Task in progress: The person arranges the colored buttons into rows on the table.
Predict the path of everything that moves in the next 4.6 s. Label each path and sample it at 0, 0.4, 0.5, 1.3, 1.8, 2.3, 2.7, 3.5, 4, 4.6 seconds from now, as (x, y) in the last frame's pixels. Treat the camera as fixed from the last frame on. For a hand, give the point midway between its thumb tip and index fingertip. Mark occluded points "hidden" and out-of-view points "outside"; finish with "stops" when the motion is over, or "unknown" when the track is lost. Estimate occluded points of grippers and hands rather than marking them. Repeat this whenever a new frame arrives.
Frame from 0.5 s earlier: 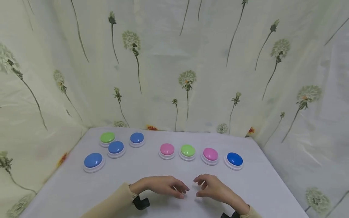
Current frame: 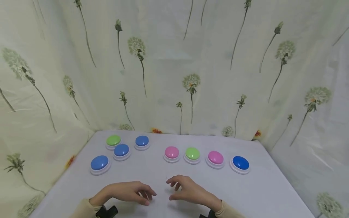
light blue button with white base: (100, 164) (100, 164) (100, 164) (100, 164) (100, 164) (101, 165) (103, 165) (124, 164) (144, 169) (166, 174)
left hand: (159, 196) (120, 189) (107, 184) (102, 166) (105, 167) (106, 168) (108, 167) (127, 166) (146, 172) (167, 177)
right hand: (175, 187) (149, 183) (141, 181) (122, 174) (118, 170) (117, 168) (119, 167) (139, 166) (159, 171) (179, 176)

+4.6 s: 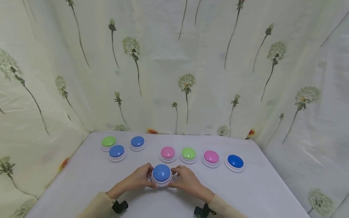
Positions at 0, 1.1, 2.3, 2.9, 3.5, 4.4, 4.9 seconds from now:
left hand: (163, 177) (169, 176) (155, 175) (138, 168) (117, 157) (120, 155) (122, 157)
right hand: (175, 176) (181, 177) (161, 174) (147, 170) (134, 161) (130, 158) (131, 156)

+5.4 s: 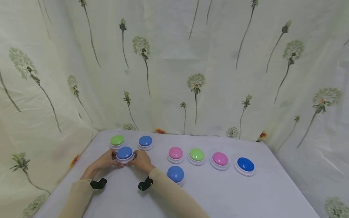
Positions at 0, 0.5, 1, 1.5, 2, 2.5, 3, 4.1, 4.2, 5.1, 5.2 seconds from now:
light blue button with white base: (125, 154) (126, 154) (131, 154) (144, 158) (167, 167) (190, 176) (199, 179) (200, 178) stops
left hand: (130, 157) (132, 158) (135, 158) (147, 163) (170, 172) (191, 180) (200, 184) (201, 180) (201, 181) (164, 191) (160, 186)
right hand: (139, 158) (140, 158) (144, 157) (157, 161) (180, 169) (202, 180) (211, 182) (212, 179) (212, 176) (173, 184) (169, 180)

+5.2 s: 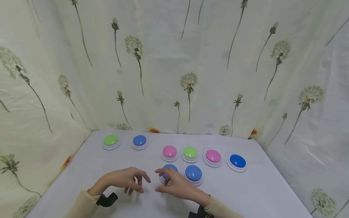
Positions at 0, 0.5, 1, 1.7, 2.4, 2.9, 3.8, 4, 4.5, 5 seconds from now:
light blue button with white base: (140, 142) (140, 142) (140, 142) (139, 141) (140, 142) (138, 143) (148, 152) (155, 158) (183, 177) (211, 189)
left hand: (154, 184) (142, 159) (137, 148) (141, 145) (143, 145) (143, 146) (151, 156) (158, 163) (185, 179) (210, 191)
right hand: (163, 177) (153, 156) (149, 149) (150, 146) (150, 145) (151, 145) (160, 154) (168, 160) (194, 179) (220, 194)

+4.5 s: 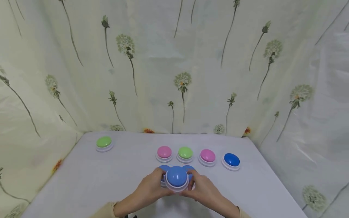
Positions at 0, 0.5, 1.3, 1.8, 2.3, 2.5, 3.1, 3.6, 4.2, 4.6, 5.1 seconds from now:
light blue button with white base: (177, 178) (205, 190) (215, 190) (215, 182) (214, 177) stops
left hand: (179, 180) (204, 191) (213, 195) (213, 191) (212, 183) (212, 186) (204, 212) (188, 212) (154, 207) (126, 186) (105, 162)
right hand: (189, 179) (214, 193) (225, 193) (227, 184) (227, 181) (228, 187) (214, 208) (199, 203) (169, 197) (138, 183) (125, 161)

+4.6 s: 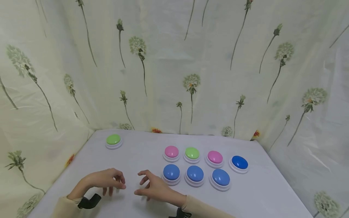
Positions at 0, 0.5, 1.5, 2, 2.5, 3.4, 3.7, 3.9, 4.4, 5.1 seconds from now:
green button with white base: (113, 140) (113, 140) (114, 140) (114, 145) (117, 152) (122, 150) (131, 148) (140, 150) (167, 168) (201, 201)
left hand: (133, 183) (114, 159) (123, 143) (122, 147) (126, 153) (129, 150) (137, 149) (145, 152) (170, 168) (199, 201)
right hand: (145, 180) (133, 159) (132, 150) (132, 150) (131, 153) (134, 152) (142, 151) (150, 153) (176, 170) (210, 201)

